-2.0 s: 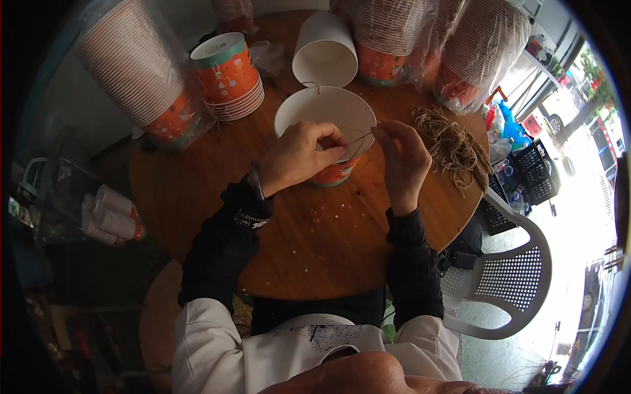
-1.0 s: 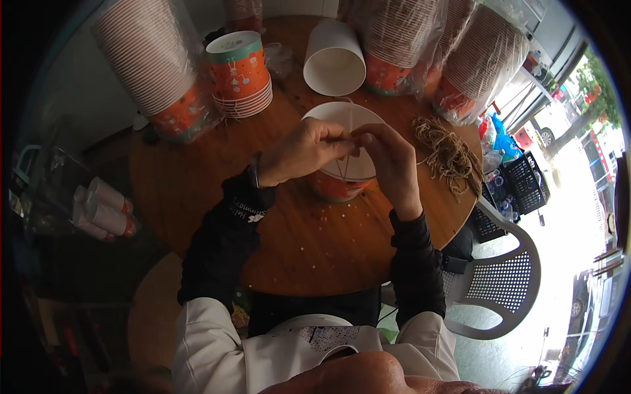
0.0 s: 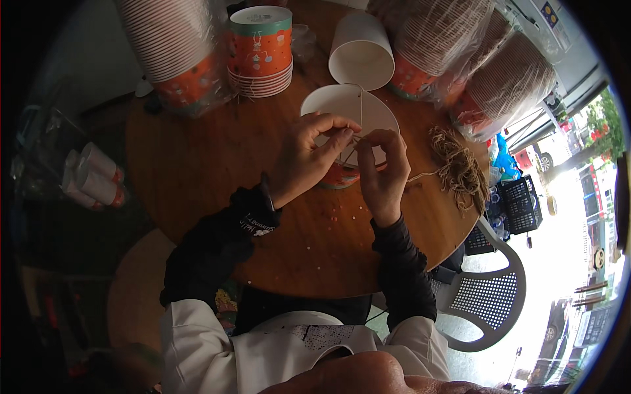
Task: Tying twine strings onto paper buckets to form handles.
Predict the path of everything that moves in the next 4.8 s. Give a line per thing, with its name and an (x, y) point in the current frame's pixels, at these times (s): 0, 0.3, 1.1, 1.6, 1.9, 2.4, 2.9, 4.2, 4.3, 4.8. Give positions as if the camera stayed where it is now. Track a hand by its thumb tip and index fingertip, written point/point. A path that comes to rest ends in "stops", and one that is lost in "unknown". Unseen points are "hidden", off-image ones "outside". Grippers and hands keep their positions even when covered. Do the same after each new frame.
orange paper bucket: (348, 133) (349, 134) (349, 134) (348, 135) (350, 136) (354, 137) (362, 139) (365, 141) (363, 138) (329, 101)
piece of twine: (357, 136) (355, 138) (356, 142) (361, 138) (362, 142) (370, 144) (381, 143) (388, 147) (386, 143) (318, 124)
left hand: (349, 132)/(354, 126) (349, 133)/(351, 125) (347, 140)/(349, 146) (355, 149)/(357, 147) (347, 149)/(348, 145) (343, 167)/(347, 164) (358, 174)/(350, 172) (354, 170)/(351, 165) (352, 163)/(349, 157) (308, 117)/(311, 108)
right hand: (362, 145)/(368, 141) (361, 146)/(367, 142) (364, 147)/(369, 142) (363, 148)/(365, 143) (371, 145)/(371, 141) (382, 139)/(384, 135) (389, 138)/(388, 136) (420, 129)/(422, 125) (414, 132)/(415, 128) (347, 167)/(342, 142)

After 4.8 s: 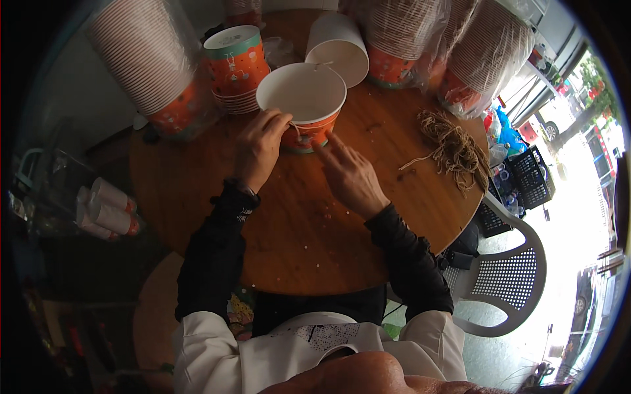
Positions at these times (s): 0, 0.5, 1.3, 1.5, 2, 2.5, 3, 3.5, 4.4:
orange paper bucket: (303, 105) (252, 21) (236, 54) (240, 58) stops
orange paper bucket: (339, 60) (339, 60) (339, 60) (339, 60) (339, 60) (332, 67) (323, 67) (318, 87) (357, 108)
piece of twine: (416, 161) (416, 161) (416, 161) (416, 161) (407, 163) (416, 156) (416, 156) (411, 160) (429, 160)
left hand: (287, 124)/(287, 115) (222, 58)/(225, 58) (223, 52)/(215, 34) (230, 64)/(222, 44) (334, 93)/(331, 85) (305, 67)/(294, 67) (295, 74)/(287, 76) (279, 89)/(275, 85) (331, 137)/(310, 154)
right hand: (335, 166)/(324, 142) (342, 156)/(338, 141) (340, 156)/(337, 147) (379, 140)/(378, 135) (406, 156)/(407, 153) (402, 125)/(402, 121) (417, 133)/(417, 130) (408, 164)/(409, 161) (419, 152)/(418, 153)

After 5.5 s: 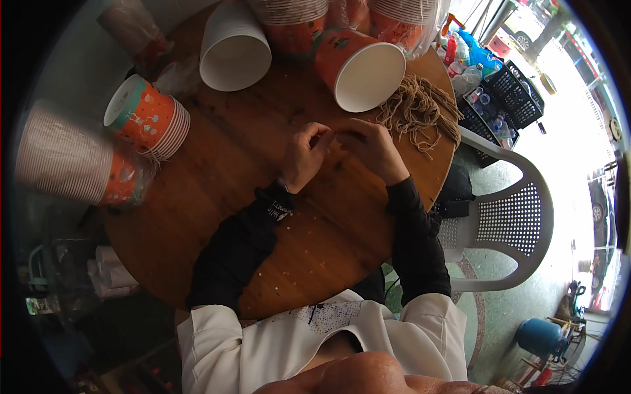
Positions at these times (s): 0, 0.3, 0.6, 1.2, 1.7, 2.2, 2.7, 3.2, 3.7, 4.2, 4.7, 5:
orange paper bucket: (360, 70) (360, 70) (337, 77) (307, 80) (296, 85) (303, 84) (304, 83) (304, 84) (294, 93) (274, 104) (252, 113) (239, 104)
piece of twine: (335, 138) (384, 124) (378, 122) (329, 106) (332, 110) (336, 115) (335, 115) (335, 117) (343, 116) (362, 113) (358, 120) (332, 118)
left hand: (334, 131)/(330, 132) (336, 140)/(333, 142) (340, 139)/(338, 125) (319, 124)/(317, 116) (320, 131)/(318, 123) (311, 134)/(311, 127) (311, 133)/(310, 127) (315, 136)/(315, 127) (328, 138)/(324, 133) (314, 120)/(317, 113) (319, 116)/(317, 112) (299, 121)/(298, 121)
right hand: (344, 139)/(339, 128) (413, 80)/(409, 80) (401, 69)/(397, 71) (339, 110)/(340, 109) (338, 115)/(340, 112) (338, 121)/(341, 112) (337, 121)/(339, 111) (330, 118)/(336, 115) (334, 116)/(339, 112) (325, 124)/(327, 120) (319, 140)/(314, 127) (364, 109)/(362, 105)

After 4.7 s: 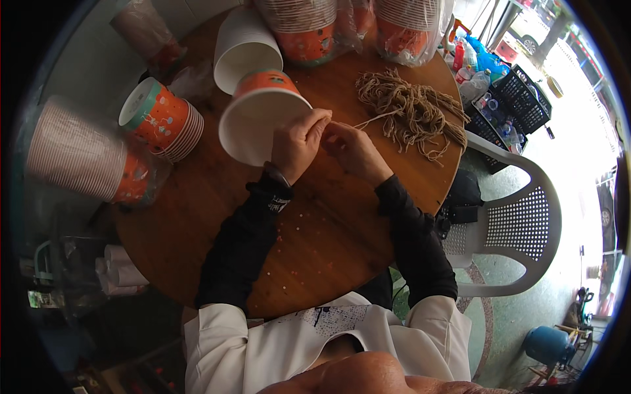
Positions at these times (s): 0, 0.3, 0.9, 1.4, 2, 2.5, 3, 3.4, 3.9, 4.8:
orange paper bucket: (264, 116) (252, 108) (233, 126) (239, 134) (262, 124) (269, 121) (265, 123) (280, 118) (294, 113) (279, 118)
piece of twine: (365, 123) (342, 121) (339, 129) (318, 126) (322, 137) (322, 144) (333, 137) (335, 145) stops
left hand: (329, 120)/(326, 116) (310, 125)/(308, 125) (290, 133)/(290, 133) (300, 120)/(302, 120) (319, 138)/(320, 134) (311, 129)/(318, 131) (313, 136)/(311, 129) (326, 143)/(322, 135) (340, 133)/(335, 126) (322, 122)/(328, 125)
right hand: (328, 144)/(324, 131) (372, 114)/(370, 111) (298, 157)/(296, 145) (328, 139)/(327, 134) (331, 135)/(329, 128) (328, 137)/(330, 133) (345, 126)/(348, 125) (342, 130)/(345, 128) (343, 129)/(345, 127) (345, 134)/(348, 131)

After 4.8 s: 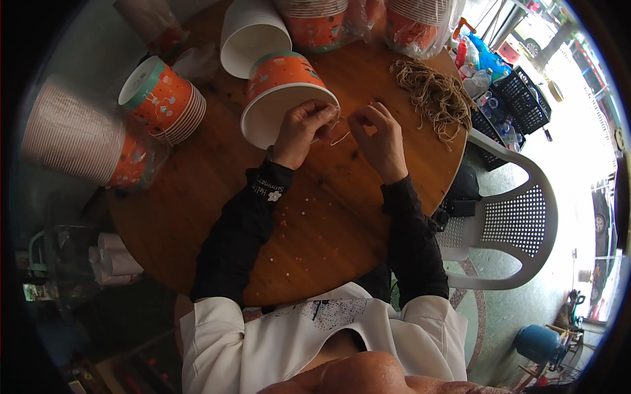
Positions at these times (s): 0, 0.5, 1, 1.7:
left hand: (332, 106)/(337, 110) (347, 122)/(348, 121) (339, 117)/(340, 119) (340, 119)/(340, 117)

